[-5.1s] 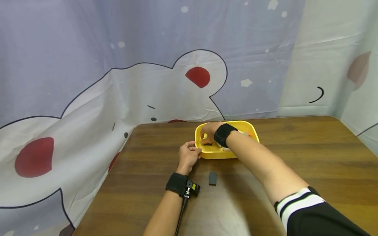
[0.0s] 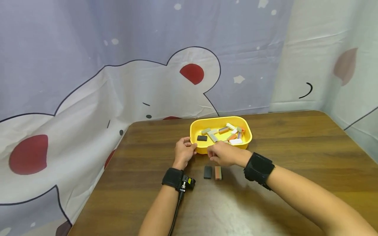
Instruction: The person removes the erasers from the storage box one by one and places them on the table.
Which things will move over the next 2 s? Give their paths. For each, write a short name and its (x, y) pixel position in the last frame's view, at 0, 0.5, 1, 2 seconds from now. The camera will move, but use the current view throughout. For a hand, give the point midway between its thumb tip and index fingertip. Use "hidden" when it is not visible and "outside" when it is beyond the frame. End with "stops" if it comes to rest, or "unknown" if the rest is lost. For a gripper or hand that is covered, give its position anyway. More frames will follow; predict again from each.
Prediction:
right hand: (209, 158) (210, 137) (211, 136) (209, 141)

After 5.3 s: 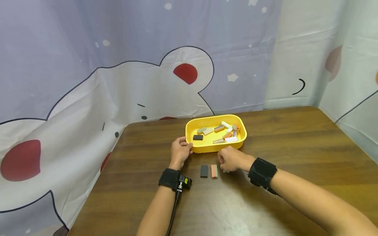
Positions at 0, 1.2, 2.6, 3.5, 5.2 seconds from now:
right hand: (220, 164) (221, 166) (222, 135) unknown

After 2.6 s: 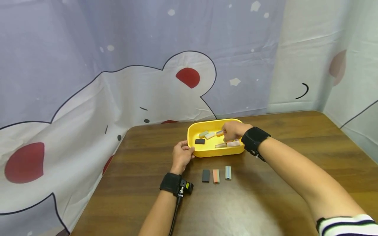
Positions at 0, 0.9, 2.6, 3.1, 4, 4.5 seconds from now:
wide white eraser: (233, 144) hidden (232, 143) (233, 140) (234, 155) (238, 166)

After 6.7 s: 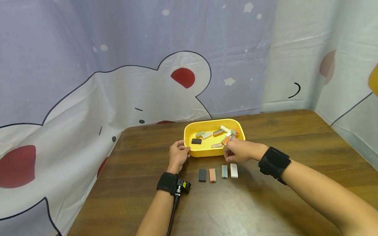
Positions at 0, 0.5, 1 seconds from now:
right hand: (225, 160) (222, 137) (227, 133)

